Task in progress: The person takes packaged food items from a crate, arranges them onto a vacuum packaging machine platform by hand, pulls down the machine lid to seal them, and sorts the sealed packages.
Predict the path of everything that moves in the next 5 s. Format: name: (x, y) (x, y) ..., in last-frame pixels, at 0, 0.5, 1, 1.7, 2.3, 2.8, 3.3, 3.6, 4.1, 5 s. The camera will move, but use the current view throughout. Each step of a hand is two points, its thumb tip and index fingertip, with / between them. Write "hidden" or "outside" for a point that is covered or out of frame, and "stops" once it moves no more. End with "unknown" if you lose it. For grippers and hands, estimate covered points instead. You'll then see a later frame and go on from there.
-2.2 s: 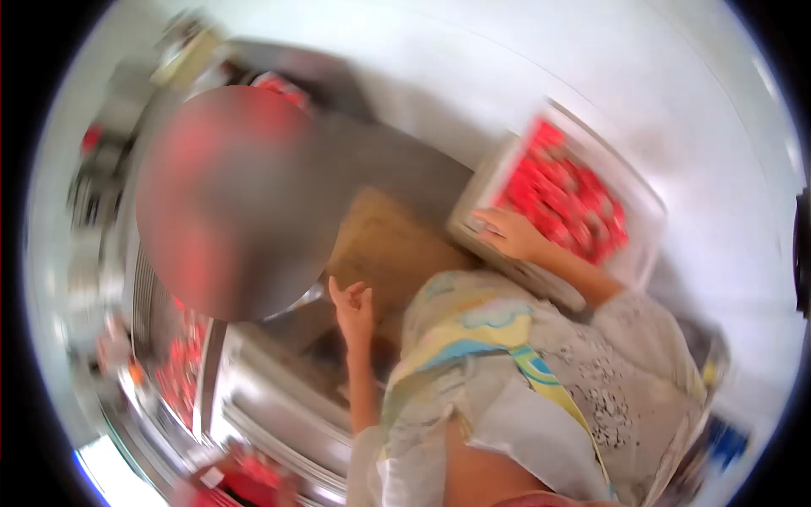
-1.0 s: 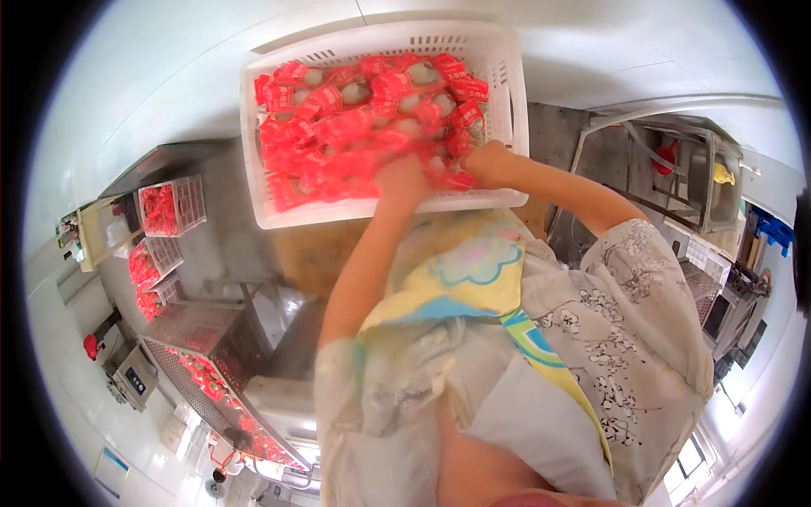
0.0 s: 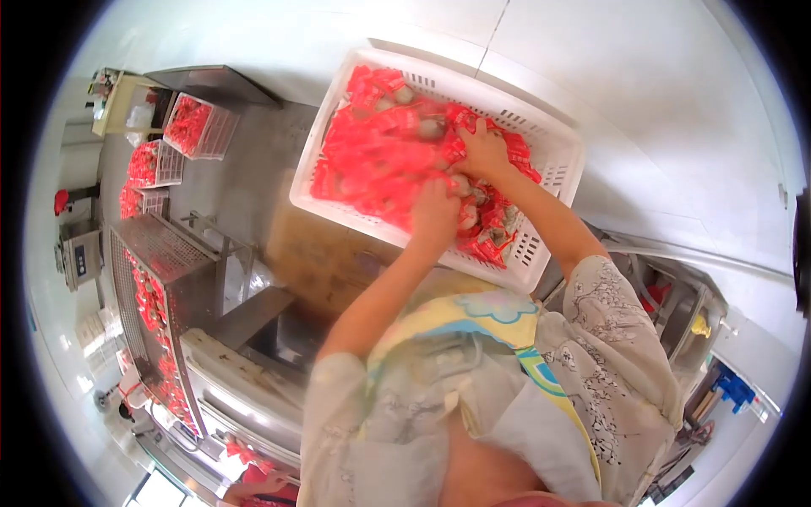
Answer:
bunch of red egg packets: hidden hidden hidden (438, 209) (365, 149) (188, 356) (238, 398) (250, 398) (237, 414) (256, 419)
bunch of red egg packets: hidden hidden hidden (494, 153) (471, 137) (234, 259) (212, 344) (221, 368) (220, 384) (232, 388)
left hand: (453, 208)/(454, 204) (450, 220)/(449, 214) (427, 224)/(419, 220) (437, 216)/(435, 212) (353, 182)/(352, 176) (214, 346)/(214, 351) (251, 402)/(249, 407) (259, 402)/(263, 407) (241, 415)/(250, 424) (266, 408)/(275, 436)
right hand: (453, 167)/(462, 132) (478, 185)/(473, 159) (415, 194)/(413, 164) (499, 154)/(507, 144) (459, 146)/(457, 125) (223, 274)/(208, 271) (203, 361)/(202, 369) (211, 390)/(215, 398) (216, 408)/(221, 416) (222, 395)/(205, 408)

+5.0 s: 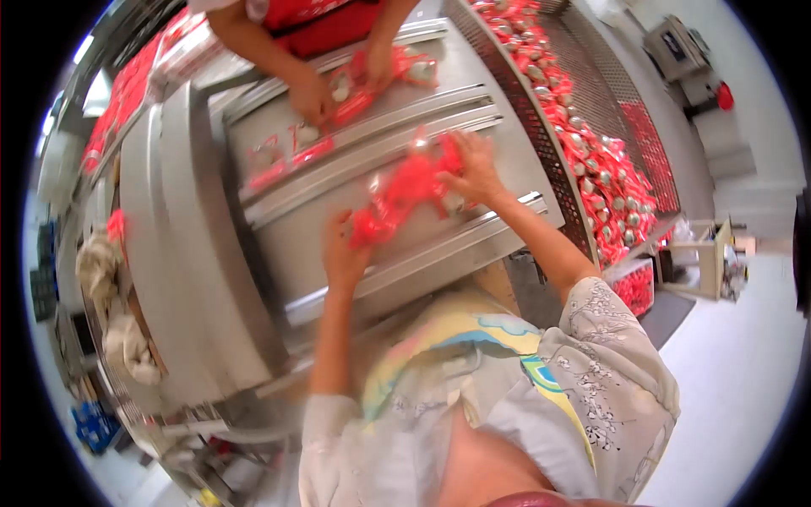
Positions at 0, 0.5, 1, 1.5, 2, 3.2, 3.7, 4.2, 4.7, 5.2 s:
red and clear egg packet: hidden hidden hidden (337, 252) (317, 229) (296, 225) (281, 220) stops
red and clear egg packet: hidden hidden hidden hidden (323, 212) (323, 212) hidden hidden hidden (366, 263)
left hand: (378, 238)/(340, 207) (381, 242)/(364, 209) (365, 252)/(355, 230) (321, 252)/(321, 243) (307, 247)/(306, 246) (269, 222)/(275, 228) (264, 225)/(265, 230) (325, 230)/(331, 227) (356, 256)/(364, 257) (344, 273)/(349, 272)
right hand: (438, 179)/(451, 130) (691, 274)/(710, 283) (577, 260)/(579, 254) (356, 266)/(353, 244) (324, 217)/(323, 223) (295, 204)/(302, 211) (280, 194)/(282, 183) (332, 228)/(332, 213) (349, 269)/(354, 263) (350, 266)/(356, 274)

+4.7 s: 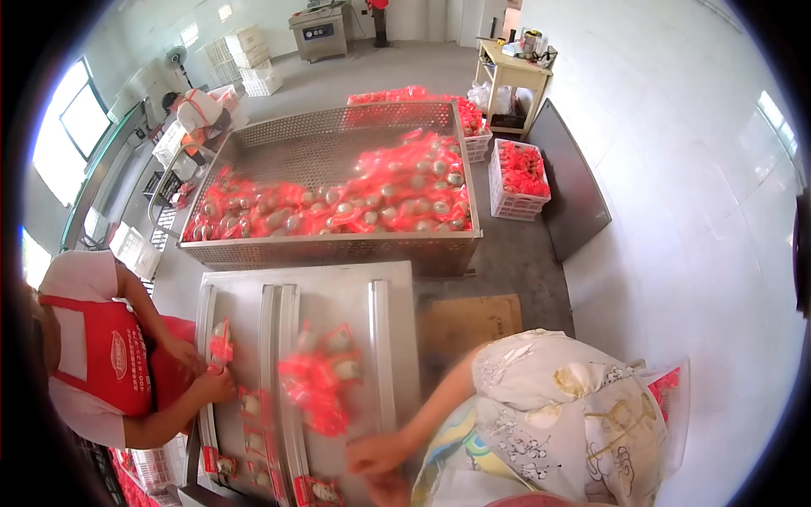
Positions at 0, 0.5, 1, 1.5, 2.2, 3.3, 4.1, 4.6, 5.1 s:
red and clear egg packet: hidden (369, 456) (372, 464) (356, 491) (367, 492) stops
red and clear egg packet: hidden hidden hidden (318, 416) (318, 416) (309, 429) (345, 458) (344, 469) (351, 475)
left hand: (365, 455)/(370, 446) (375, 469)/(378, 462) (376, 479)/(375, 471) (376, 499)/(364, 501) (378, 505)/outside (338, 451)/(344, 448) (358, 458)/(359, 459) (372, 471)/(355, 475) (370, 474)/(353, 477)
right hand: (362, 474)/(361, 468) (364, 469)/(376, 464) (372, 466)/(377, 459) (372, 480)/(372, 470) (375, 475)/(375, 464) (333, 435)/(324, 433) (352, 449)/(365, 445) (372, 447)/(370, 434) (371, 442)/(371, 434)

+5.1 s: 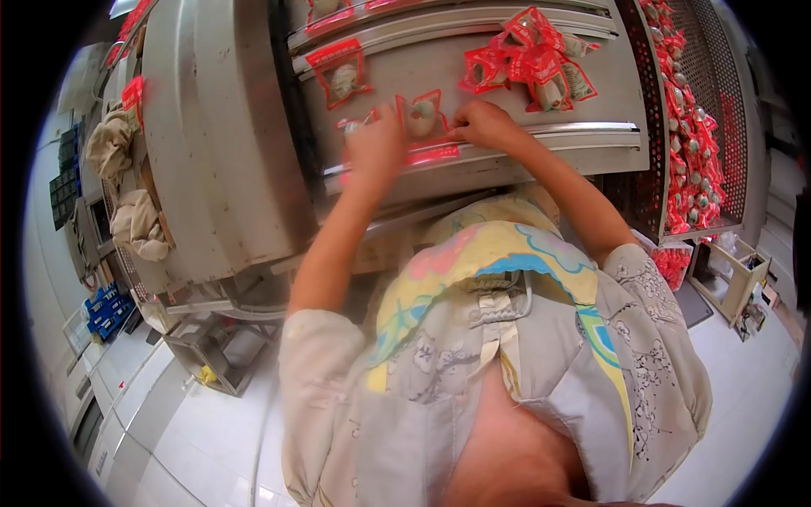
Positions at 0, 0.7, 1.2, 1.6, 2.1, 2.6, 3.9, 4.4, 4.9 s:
red and clear egg packet: (484, 70) (487, 75) (494, 113) (492, 111) (479, 105) (481, 115) (482, 122) stops
red and clear egg packet: hidden hidden hidden hidden hidden (492, 60) (439, 30) (399, 57) (415, 66)
left hand: (399, 139)/(388, 120) (472, 57)/(461, 51) (491, 118)/(485, 113) (482, 124)/(474, 117) (463, 127)/(446, 98) (484, 140)/(478, 115) (417, 29)/(412, 21) (376, 48)/(385, 53) (383, 66)/(388, 68)
right hand: (453, 135)/(461, 131) (498, 81)/(491, 88) (509, 113)/(519, 126) (515, 124)/(525, 134) (512, 128)/(517, 123) (514, 112)/(519, 108) (450, 26)/(444, 26) (408, 38)/(413, 49) (423, 47)/(431, 53)

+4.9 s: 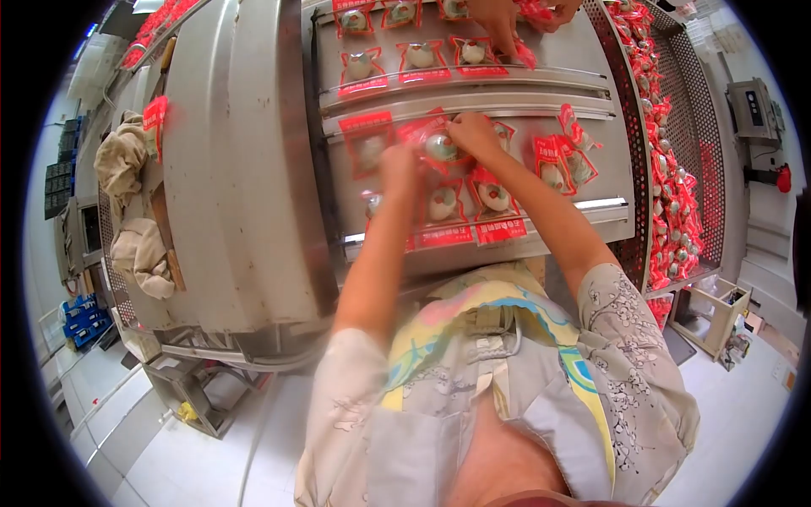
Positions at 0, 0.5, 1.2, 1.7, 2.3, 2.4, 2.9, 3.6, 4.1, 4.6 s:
red and clear egg packet: (437, 143) (428, 130) stops
red and clear egg packet: (498, 138) (498, 138) (484, 150) (503, 114) (498, 143) (497, 143) (492, 126) (486, 125) stops
red and clear egg packet: (553, 169) (553, 169) (553, 169) (553, 169) (553, 169) (553, 169) (553, 169) (553, 169) (554, 149) (533, 149)
left hand: (410, 141)/(414, 143) (444, 159)/(443, 130) (381, 107)/(382, 105) (474, 129)/(468, 118) (464, 135)/(459, 140) (461, 139)/(459, 144) (497, 141)/(475, 119) (543, 163)/(535, 140) (531, 142)/(531, 144) (517, 140)/(520, 149)
right hand: (448, 127)/(453, 132) (452, 114)/(458, 115) (491, 140)/(487, 134) (500, 110)/(497, 114) (501, 130)/(505, 137) (503, 130)/(507, 137) (506, 118)/(504, 125) (564, 123)/(564, 114) (584, 155)/(585, 144) (546, 134)/(544, 144)

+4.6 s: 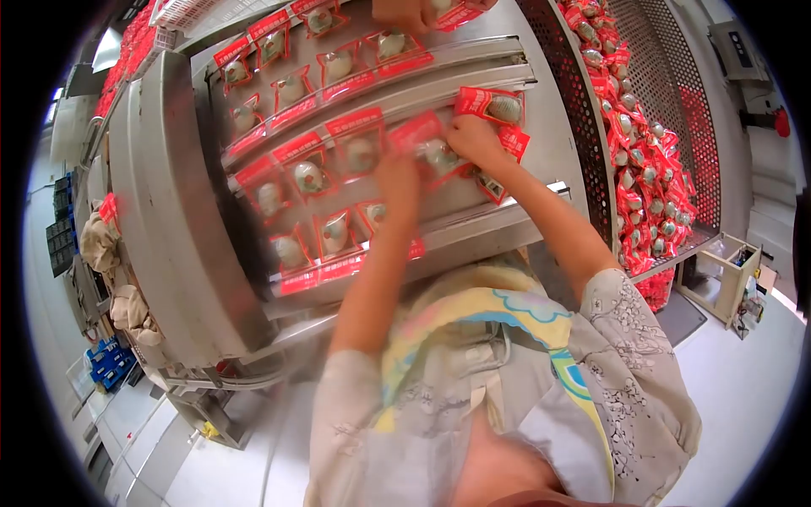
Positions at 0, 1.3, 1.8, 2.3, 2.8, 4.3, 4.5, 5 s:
red and clear egg packet: (431, 150) (422, 120) stops
red and clear egg packet: (492, 106) hidden (491, 108) (516, 107) (505, 121) (484, 104) stops
red and clear egg packet: (499, 171) (499, 171) (499, 171) (499, 171) (499, 171) (510, 184) (505, 192) (494, 200)
left hand: (408, 145)/(414, 154) (363, 107)/(362, 102) (509, 162)/(501, 134) (499, 124)/(491, 116) (480, 111)/(483, 123) (526, 220)/(526, 225) (491, 203)/(508, 216) (498, 216)/(498, 215)
right hand: (444, 128)/(449, 138) (447, 71)/(446, 63) (507, 105)/(510, 93) (527, 101)/(528, 101) (521, 101)/(520, 113) (523, 165)/(528, 174) (521, 185)/(522, 195) (512, 208)/(518, 208)

